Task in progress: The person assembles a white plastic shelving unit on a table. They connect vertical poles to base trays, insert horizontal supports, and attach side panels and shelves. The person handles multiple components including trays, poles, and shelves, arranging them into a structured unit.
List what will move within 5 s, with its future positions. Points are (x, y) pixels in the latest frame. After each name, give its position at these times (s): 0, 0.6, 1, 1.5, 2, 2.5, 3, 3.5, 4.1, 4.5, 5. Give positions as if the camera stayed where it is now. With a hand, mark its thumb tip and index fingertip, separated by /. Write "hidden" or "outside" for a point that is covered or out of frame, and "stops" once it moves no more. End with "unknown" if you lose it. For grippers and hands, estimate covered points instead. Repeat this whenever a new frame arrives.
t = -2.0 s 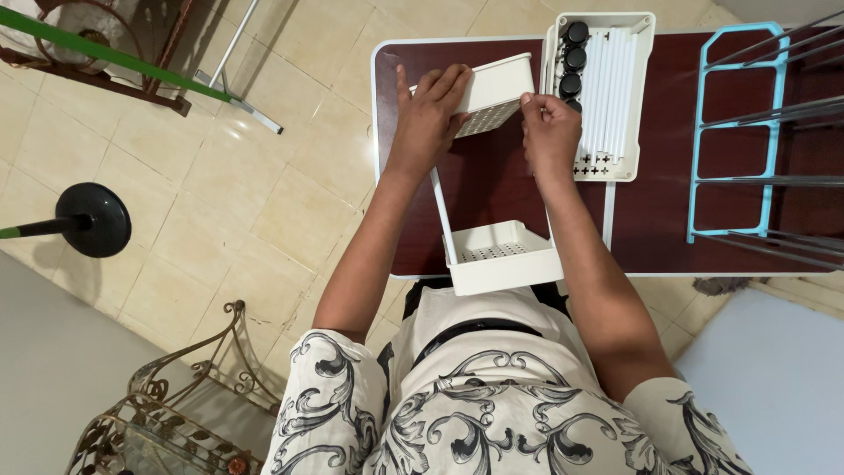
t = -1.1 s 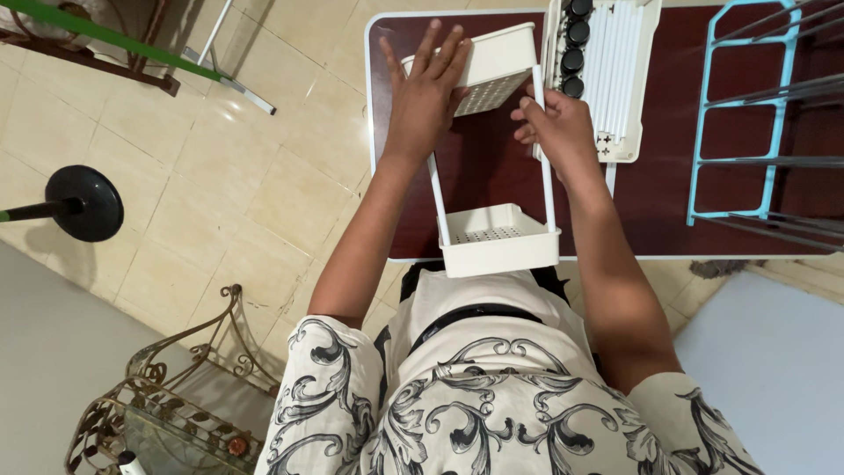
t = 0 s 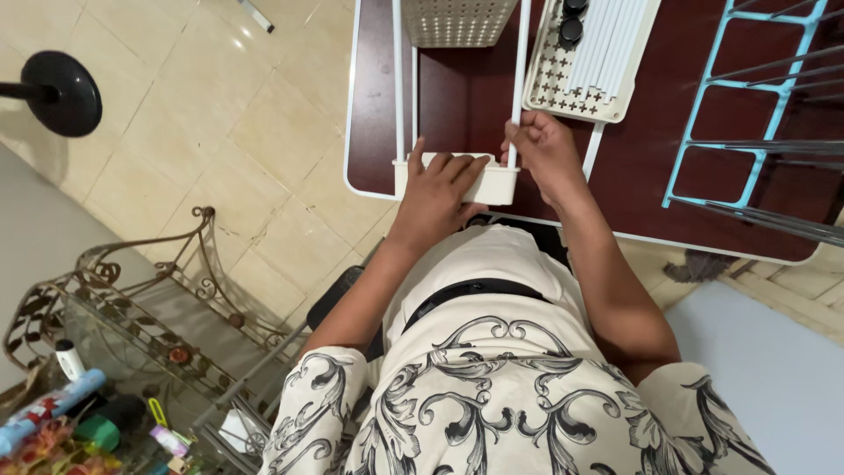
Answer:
white perforated plastic tray: (459, 18) (459, 18) (459, 18) (494, 13) (496, 4) (499, 8) (478, 29) stops
white perforated plastic tray: (456, 179) (472, 186) (469, 186) (478, 186) (478, 186) (478, 186) (478, 186) (470, 183) (475, 199) stops
white plastic pole: (520, 73) (539, 86) (535, 82) (542, 93) (544, 82) (543, 82) (543, 75) (537, 82) (545, 104) (543, 104) (540, 99)
left hand: (483, 210)/(484, 157) (505, 221)/(502, 173) (507, 220)/(500, 167) (489, 31)/outside outside (486, 8)/outside (479, 97)/(476, 41) (491, 189)/(487, 158) (500, 204)/(496, 191) (504, 204)/(501, 189) (498, 199)/(495, 187)
right hand: (509, 128)/(507, 131) (542, 123)/(525, 138) (542, 97)/(536, 89) (545, 2)/(543, 17) outside/(536, 3) (543, 15)/(532, 23) (539, 102)/(538, 91) (522, 152)/(521, 140) (534, 154)/(523, 162) (536, 151)/(527, 162) (525, 162)/(521, 156)

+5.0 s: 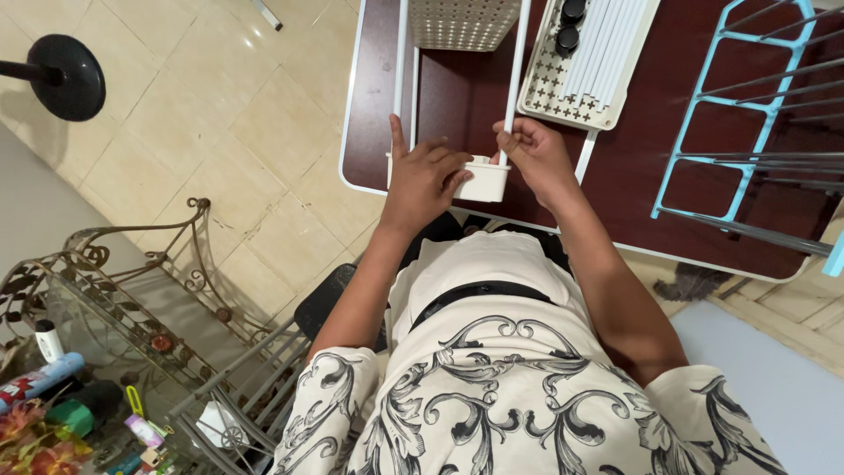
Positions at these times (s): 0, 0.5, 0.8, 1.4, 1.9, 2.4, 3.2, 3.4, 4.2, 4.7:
white perforated plastic tray: (450, 177) (445, 172) (440, 171) (433, 168) (429, 167) (427, 165) (427, 163) (425, 163) (426, 160) (439, 117)
white plastic pole: (516, 74) (512, 71) (508, 69) (506, 71) (503, 71) (502, 71) (504, 74) (503, 76) (502, 75) (516, 117)
left hand: (471, 172)/(469, 161) (466, 171)/(464, 160) (461, 169)/(459, 157) (454, 167)/(453, 154) (450, 168)/(450, 155) (449, 168)/(448, 156) (450, 168)/(450, 156) (450, 169)/(448, 157) (448, 171)/(449, 146) (457, 84)/(480, 61)
right hand: (500, 137)/(497, 133) (499, 130)/(493, 134) (497, 127)/(490, 135) (491, 127)/(485, 135) (491, 127)/(481, 137) (490, 129)/(479, 137) (490, 129)/(482, 138) (485, 131)/(485, 142) (488, 128)/(483, 132) (531, 135)/(533, 118)

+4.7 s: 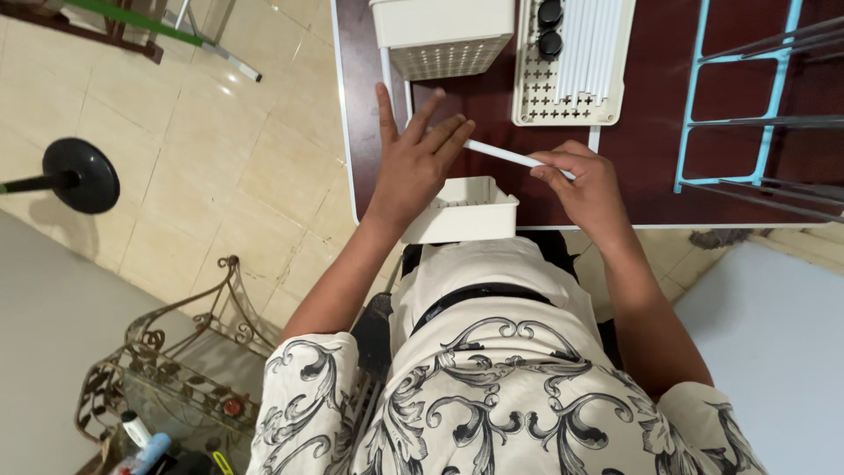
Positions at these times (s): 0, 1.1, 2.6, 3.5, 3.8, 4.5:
white perforated plastic tray: (443, 33) (443, 33) (443, 33) (443, 33) (443, 33) (419, 44)
white perforated plastic tray: (460, 214) (460, 214) (460, 214) (460, 214) (460, 214) (447, 188)
white plastic pole: (514, 157) (575, 36) (580, 20) hidden hidden hidden
white plastic pole: (388, 77) (388, 77) (388, 77) (388, 77) (388, 77) (381, 97)
white plastic pole: (409, 102) (409, 102) (409, 102) (409, 102) (409, 102) (381, 119)
left hand: (451, 145)/(468, 120) (528, 85)/(527, 82) (550, 76)/(539, 67) (426, 136)/(427, 119) (395, 166)/(387, 139) (405, 211)/(404, 169)
right hand: (533, 170)/(531, 154) outside (603, 16)/outside (540, 139)/(535, 108) (506, 179)/(510, 144) (435, 222)/(445, 164)

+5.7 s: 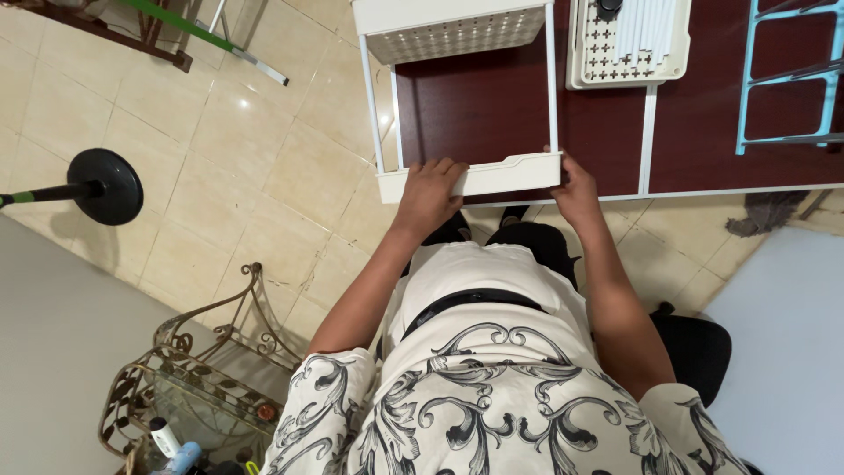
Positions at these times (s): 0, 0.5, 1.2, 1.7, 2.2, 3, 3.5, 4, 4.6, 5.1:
white perforated plastic tray: (454, 26) (450, 19) (447, 9) (447, 9) (434, 10) (434, 17) (433, 28) (465, 29) stops
white plastic pole: (551, 77) (541, 80) (540, 75) (540, 75) (521, 85) (519, 37) (524, 103) (544, 93) (566, 79) (570, 87)
left hand: (457, 201)/(465, 167) (452, 193)/(463, 161) (470, 175)/(466, 143) (465, 101)/(465, 69) (458, 46)/outside (450, 38)/outside (455, 55)/(461, 4) (492, 157)/(494, 122) (496, 197)/(510, 160) (496, 199)/(510, 166)
right hand: (549, 184)/(548, 148) (533, 179)/(536, 149) (562, 162)/(562, 136) (545, 84)/(547, 69) (518, 31)/(522, 33) (516, 29)/(516, 35) (514, 58)/(521, 40) (546, 116)/(548, 108) (557, 140)/(553, 147) (568, 132)/(558, 142)

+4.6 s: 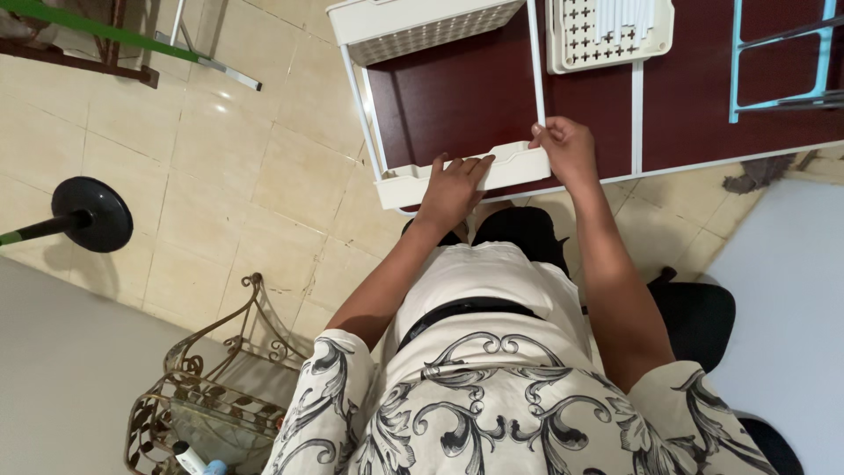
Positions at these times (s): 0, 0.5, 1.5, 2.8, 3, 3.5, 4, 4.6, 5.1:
white perforated plastic tray: (463, 175) (463, 179) (419, 152) stops
white plastic pole: (537, 66) (542, 74) (532, 119) outside outside outside outside hidden hidden
left hand: (480, 194)/(490, 155) (481, 196)/(491, 161) (477, 122)/(485, 104) (568, 36)/(552, 30) (583, 31)/(564, 30) (592, 27)/(575, 23) (591, 23)/(573, 15) (550, 63)/(555, 52) (479, 132)/(483, 122)
right hand: (536, 129)/(534, 136) (546, 119)/(537, 130) (587, 122)/(575, 105) outside outside outside outside (605, 10)/outside (576, 100)/(569, 80)

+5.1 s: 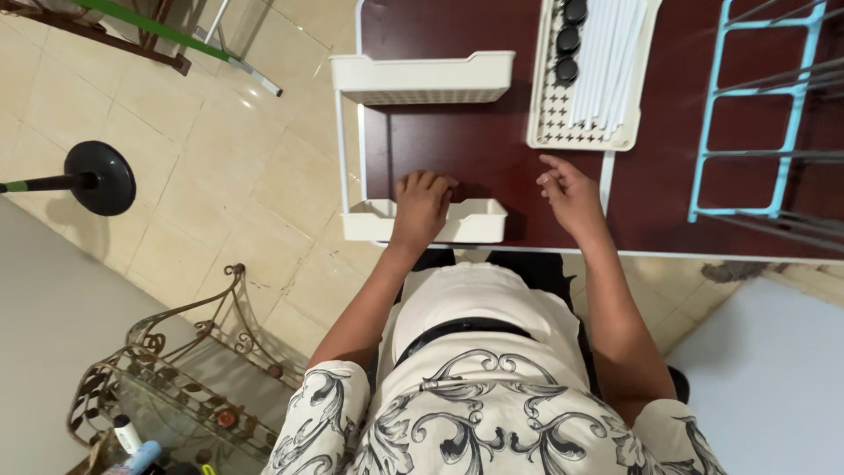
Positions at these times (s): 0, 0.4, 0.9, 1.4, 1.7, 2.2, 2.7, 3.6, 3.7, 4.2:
white perforated plastic tray: (423, 77) (444, 97) (455, 96) (441, 91) (429, 97) (456, 95) (481, 85) (485, 87) (485, 87) (506, 71)
white perforated plastic tray: (425, 222) (456, 234) (456, 230) (459, 231) (449, 240) (475, 241) (499, 237) (502, 248) stops
white plastic pole: (342, 152) (364, 150) (378, 151) (406, 141) (446, 141) (520, 144) (551, 137) (547, 148) stops
left hand: (448, 191)/(453, 182) (391, 222)/(394, 203) (387, 209)/(383, 192) (411, 266)/(402, 199) (449, 283)/(449, 221) (494, 284)/(501, 229) (472, 277)/(478, 227) (485, 242)/(471, 190) (483, 208)/(476, 159) (493, 92)/(495, 38)
right hand: (545, 178)/(542, 158) (508, 228)/(509, 208) (493, 253)/(491, 218) (514, 238)/(510, 210) (516, 236)/(508, 209) (532, 212)/(521, 201) (528, 217)/(523, 204) (577, 182)/(579, 157) (579, 154)/(581, 129) (559, 77)/(568, 76)

